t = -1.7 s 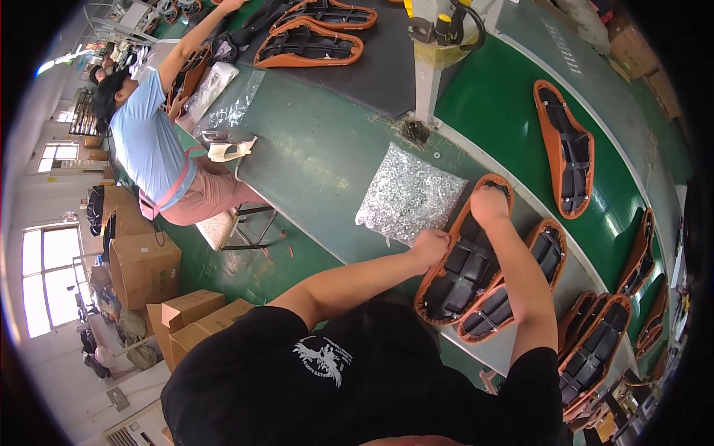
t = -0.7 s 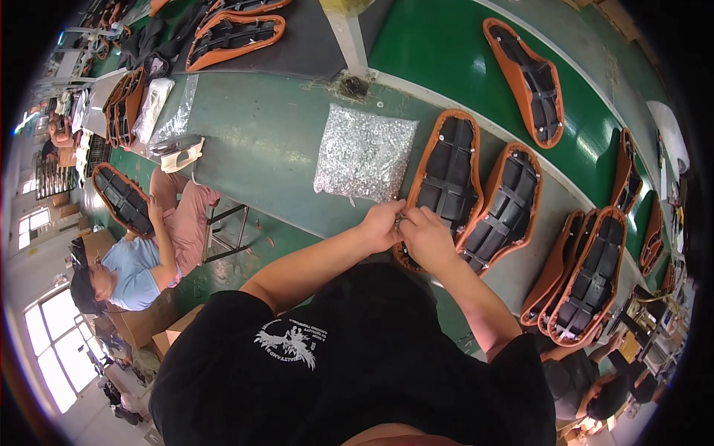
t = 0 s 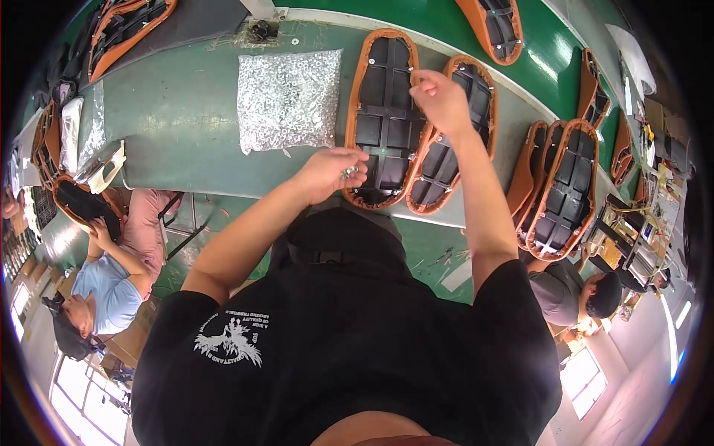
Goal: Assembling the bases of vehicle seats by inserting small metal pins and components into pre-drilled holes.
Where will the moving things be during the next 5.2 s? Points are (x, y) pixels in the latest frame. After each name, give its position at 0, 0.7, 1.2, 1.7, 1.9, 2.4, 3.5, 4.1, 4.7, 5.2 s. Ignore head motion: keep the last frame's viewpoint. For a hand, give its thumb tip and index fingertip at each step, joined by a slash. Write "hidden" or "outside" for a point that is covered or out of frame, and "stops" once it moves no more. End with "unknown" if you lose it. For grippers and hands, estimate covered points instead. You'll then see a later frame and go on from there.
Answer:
handful of small metal nuts: (349, 172) (350, 189) (342, 188) (337, 186) (343, 182) (355, 203) (328, 214) (334, 213) (340, 212) (334, 219)
left hand: (354, 155)/(363, 158) (356, 176)/(367, 176) (353, 172)/(361, 176) (347, 166)/(357, 167) (348, 162)/(358, 168) (361, 183)/(371, 192) (338, 202)/(344, 200) (345, 203)/(349, 203) (351, 202)/(351, 204) (343, 209)/(349, 210)
right hand: (411, 93)/(413, 85) (413, 71)/(409, 68) (406, 69)/(414, 71) (411, 93)/(410, 90) (363, 169)/(365, 162) (371, 212)/(372, 206) (389, 194)/(389, 191) (396, 193)/(398, 191) (395, 209)/(391, 200) (362, 202)/(362, 200)

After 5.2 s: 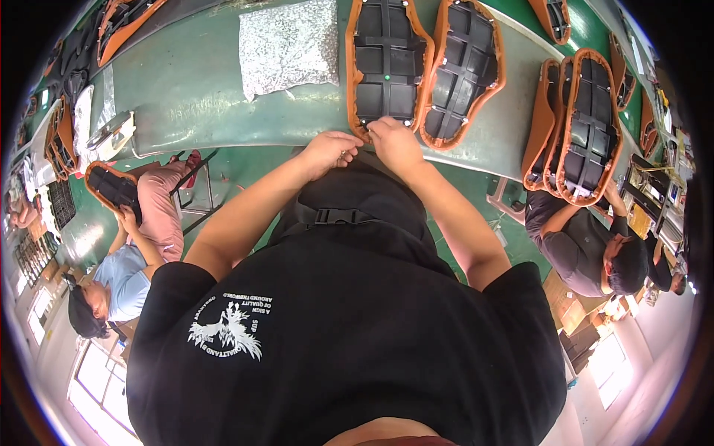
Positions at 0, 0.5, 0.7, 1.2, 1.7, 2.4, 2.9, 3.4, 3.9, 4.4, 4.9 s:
orange-trimmed black seat base: (387, 56) (387, 56) (387, 56) (387, 56) (386, 57) (389, 54) outside outside stops
orange-trimmed black seat base: (128, 22) (128, 22) (128, 22) (128, 22) (128, 22) (128, 22) (128, 22) (128, 22) (145, 23) (142, 29) (122, 85)
orange-trimmed black seat base: outside outside outside outside outside outside outside outside outside outside (156, 9)
handful of small metal nuts: (344, 155) (317, 161) (316, 163) (284, 140) (281, 138) (270, 144) (217, 109) hidden hidden hidden hidden
left hand: (352, 143)/(360, 145) (323, 147)/(332, 148) (319, 150)/(329, 151) (293, 128)/(301, 128) (290, 125)/(299, 126) (279, 130)/(291, 128) (216, 80)/(221, 103) (146, 9)/(147, 11) (119, 8)/(118, 5) (111, 17)/(111, 18) (102, 44)/(107, 33)
right hand: (372, 133)/(371, 131) (365, 131)/(364, 128) (366, 125)/(367, 122) (357, 125)/(364, 122) (362, 128)/(371, 130) (385, 133)/(383, 137) (401, 28)/(392, 33) outside (343, 86)/(347, 87) (342, 102)/(348, 103) (343, 93)/(345, 90)

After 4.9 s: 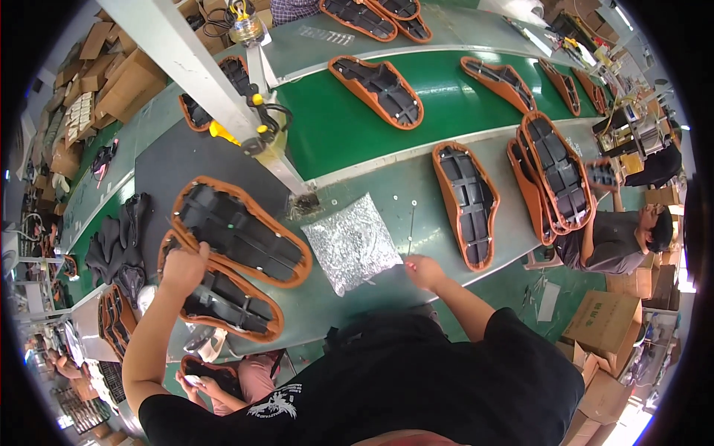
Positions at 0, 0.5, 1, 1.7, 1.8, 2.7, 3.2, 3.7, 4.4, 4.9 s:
orange-trimmed black seat base: (467, 204) (466, 198) (496, 197) stops
orange-trimmed black seat base: (221, 297) (334, 320) (406, 233) (405, 219) stops
orange-trimmed black seat base: (240, 231) (382, 252) (455, 208) stops
handful of small metal nuts: hidden hidden hidden (431, 266) (431, 263) (416, 233) (421, 251) (415, 246) (409, 248) (410, 244)
left hand: (194, 258)/(194, 248) (337, 273)/(337, 256) (431, 219)/(427, 210) (423, 251)/(436, 249) (424, 249)/(437, 246) (410, 222)/(417, 219) (417, 240)/(423, 237) (413, 234)/(417, 232) (403, 237)/(411, 239) (403, 230)/(412, 233)
right hand: (406, 267)/(405, 263) (451, 210)/(457, 197) (482, 203)/(485, 201) (452, 270)/(448, 266) (450, 267)/(447, 264) (390, 186)/(392, 188) (372, 178)/(369, 176) (370, 179)/(372, 175) (369, 184)/(372, 184) (392, 182)/(389, 180)

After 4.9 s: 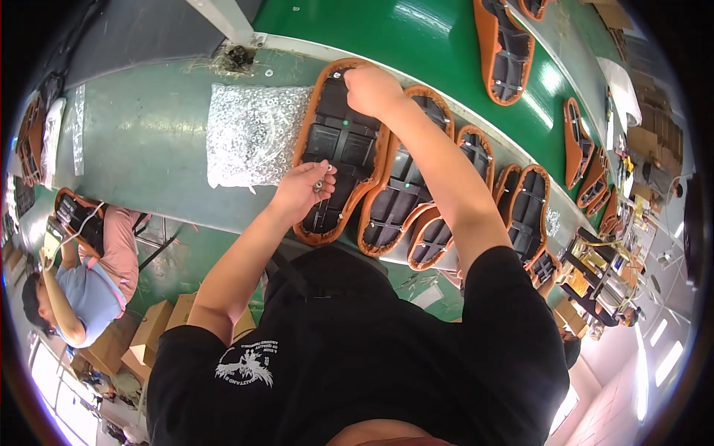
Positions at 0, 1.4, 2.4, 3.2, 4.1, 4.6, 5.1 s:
handful of small metal nuts: (318, 184) (325, 201) (305, 205) (311, 201) (318, 202) (324, 240) (313, 247)
left hand: (321, 163)/(330, 172) (334, 183)/(338, 185) (319, 187)/(325, 185) (326, 186)/(332, 184) (326, 188)/(333, 186) (334, 224)/(334, 235) (313, 238)/(321, 233)
right hand: (355, 97)/(353, 92) (385, 96)/(380, 92) (375, 98)/(374, 95) (378, 93)/(379, 93) (383, 127)/(381, 123) (337, 234)/(337, 226) (341, 216)/(340, 210)

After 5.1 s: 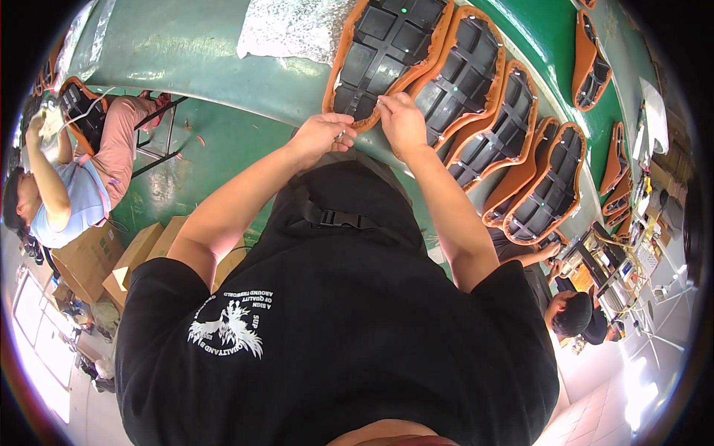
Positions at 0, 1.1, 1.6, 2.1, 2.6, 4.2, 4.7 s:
handful of small metal nuts: (339, 136) (332, 129) (328, 132) (328, 132) (329, 127) (315, 138) (308, 135)
left hand: (342, 124)/(351, 123) (337, 117)/(346, 116) (341, 115)/(344, 120) (340, 116)/(342, 122) (340, 112)/(341, 118) (326, 121)/(329, 125) (320, 118)/(322, 122)
right hand: (379, 106)/(379, 101) (384, 110)/(384, 108) (385, 110)/(384, 106) (379, 107)/(386, 106) (378, 113)/(387, 110) (337, 92)/(342, 87) (349, 95)/(353, 87)

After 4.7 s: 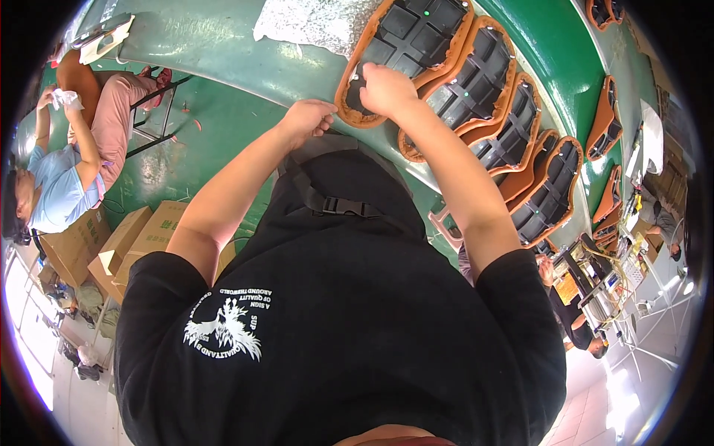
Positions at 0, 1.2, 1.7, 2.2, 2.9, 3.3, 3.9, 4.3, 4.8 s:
orange-trimmed black seat base: (404, 45) (404, 45) (408, 61) (427, 42) outside stops
handful of small metal nuts: (319, 125) hidden hidden hidden (378, 54) (397, 84) (393, 79) stops
left hand: (333, 109)/(334, 113) (344, 100)/(348, 100) (336, 88)/(347, 80) (323, 81)/(330, 76) (374, 28)/(392, 41) (407, 60)/(418, 72) (411, 67)/(411, 73) (403, 67)/(408, 73) (409, 69)/(410, 72)
right hand: (365, 89)/(369, 82) (389, 122)/(393, 106) (382, 130)/(383, 124) (369, 100)/(371, 99) (410, 26)/(413, 19) (418, 91)/(417, 86) (486, 34)/(488, 33) (485, 30)/(481, 27) (482, 29)/(482, 32)

